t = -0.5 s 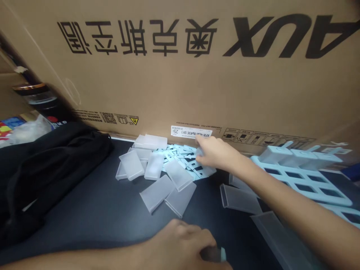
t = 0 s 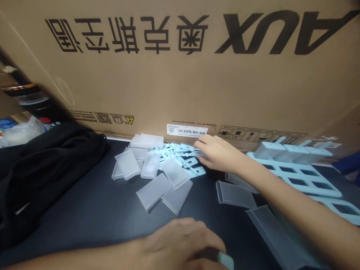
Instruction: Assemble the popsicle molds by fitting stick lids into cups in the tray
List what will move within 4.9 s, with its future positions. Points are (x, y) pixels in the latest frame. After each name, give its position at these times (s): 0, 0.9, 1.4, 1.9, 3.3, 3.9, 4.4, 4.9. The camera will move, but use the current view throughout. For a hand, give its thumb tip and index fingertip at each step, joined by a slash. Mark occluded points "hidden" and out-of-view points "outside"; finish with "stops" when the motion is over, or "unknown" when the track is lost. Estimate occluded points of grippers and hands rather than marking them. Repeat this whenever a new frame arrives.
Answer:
translucent cup with blue lid: (219, 259) (218, 236) (220, 240) hidden (278, 160) (282, 159) (279, 160) (277, 166)
light blue popsicle stick: (196, 152) (286, 236) (248, 245) hidden hidden (295, 150) hidden hidden
left hand: outside/(227, 261) (207, 249)/(207, 230) (213, 253)/(207, 241) outside/(211, 260) (215, 268)/(210, 262) (208, 251)/(208, 242) stops
right hand: (199, 155)/(199, 151) (270, 230)/(258, 227) (257, 252)/(249, 240) unknown

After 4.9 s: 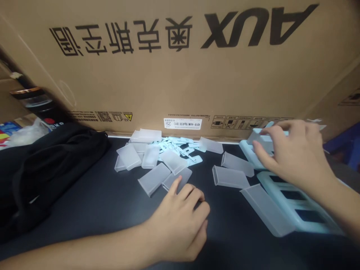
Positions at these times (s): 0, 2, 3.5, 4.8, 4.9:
translucent popsicle cup: (231, 178) (233, 184) (259, 205) (209, 213) (207, 213)
light blue slotted lid: (195, 160) hidden (187, 192) (194, 191) (193, 193)
left hand: (206, 223)/(204, 215) (208, 231)/(219, 223) (198, 193)/(202, 192) (202, 207)/(197, 175) (201, 208)/(197, 176)
right hand: (257, 141)/(265, 132) (238, 193)/(233, 183) (248, 206)/(237, 181) (205, 217)/(199, 184) (204, 217)/(198, 185)

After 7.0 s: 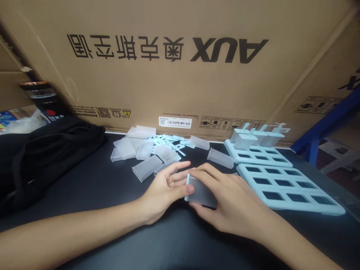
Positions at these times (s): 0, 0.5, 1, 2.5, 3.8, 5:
translucent popsicle cup: (202, 191) (202, 195) (202, 197) (194, 193) (189, 192) (262, 143)
light blue slotted lid: (187, 187) (188, 191) (186, 193) (172, 197) (195, 181) (266, 137)
light blue popsicle stick: hidden hidden hidden (175, 142) (195, 167) (270, 134)
left hand: (196, 188)/(191, 164) (198, 195)/(191, 167) (193, 190)/(197, 169) (191, 199)/(191, 183) (194, 196)/(188, 193) (199, 210)/(197, 213)
right hand: (197, 200)/(190, 178) (199, 201)/(191, 182) (197, 205)/(185, 182) (181, 149)/(179, 146) (201, 177)/(196, 176) (264, 139)/(259, 137)

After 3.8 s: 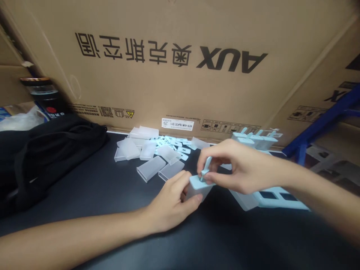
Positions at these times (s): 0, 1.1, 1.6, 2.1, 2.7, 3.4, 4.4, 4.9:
translucent popsicle cup: (196, 192) (260, 148) stops
light blue slotted lid: (201, 181) (263, 142) stops
light blue popsicle stick: (206, 168) (266, 139) stops
translucent popsicle cup: (200, 143) (200, 143) (200, 143) (200, 143) (199, 142) (195, 141) (198, 169) (201, 197)
light blue slotted lid: hidden hidden hidden hidden hidden hidden (195, 182) (197, 191)
left hand: (200, 195)/(195, 192) (205, 208)/(204, 211) (202, 207)/(203, 209) (207, 201)/(200, 212) (207, 209)/(198, 215) (203, 201)/(186, 218) (200, 182)/(193, 181) (199, 186)/(189, 184)
right hand: (211, 178)/(206, 177) (261, 143)/(256, 141) (253, 127)/(261, 136) unknown

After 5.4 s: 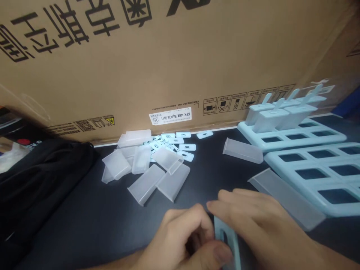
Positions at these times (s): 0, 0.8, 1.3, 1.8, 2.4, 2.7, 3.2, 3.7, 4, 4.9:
translucent popsicle cup: (239, 246) (235, 265) (251, 208) (264, 170) (265, 167) (316, 138) outside (343, 110) (338, 113) (329, 115)
light blue slotted lid: (227, 241) (220, 263) (234, 202) (249, 164) (253, 158) (288, 143) outside (351, 100) (352, 102) (334, 105)
light blue popsicle stick: hidden hidden (182, 121) (245, 161) (279, 155) (355, 113) outside hidden hidden (341, 94)
right hand: (221, 244)/(219, 230) (223, 266)/(215, 236) (235, 209)/(228, 182) (243, 172)/(250, 153) (244, 172)/(250, 148) (255, 166)/(250, 141) (353, 82)/outside (319, 107)/(343, 96) (326, 107)/(348, 97) (326, 116)/(353, 90)

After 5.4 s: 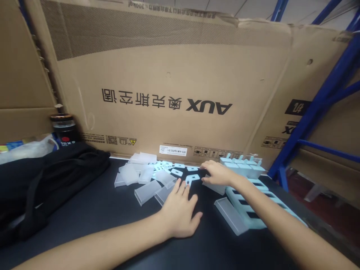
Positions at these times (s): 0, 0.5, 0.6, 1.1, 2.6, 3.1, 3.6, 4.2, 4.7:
translucent popsicle cup: (215, 187) (215, 187) (215, 187) (211, 183) (194, 190) (197, 209) (195, 210) (189, 228) (199, 232)
light blue slotted lid: (193, 178) (193, 175) (195, 179) (193, 193) (198, 201) (195, 219) (186, 220) (203, 232) (213, 231)
light blue slotted lid: (187, 183) (195, 204) (191, 206) (190, 208) (186, 206) hidden hidden (179, 199) (179, 199)
left hand: (202, 215)/(196, 198) (196, 218)/(194, 220) (193, 220)/(191, 224) (186, 228)/(189, 226) (187, 226)/(184, 223) (188, 217)/(184, 210) (189, 222)/(188, 208) (196, 233)/(194, 222) (196, 241)/(200, 230)
right hand: (206, 176)/(201, 171) (200, 180)/(195, 177) (200, 183)/(197, 179) (210, 186)/(208, 175) (186, 192)/(193, 192) (200, 216)/(195, 205) (198, 219)/(192, 208) (175, 168)/(170, 166) (176, 168)/(171, 165)

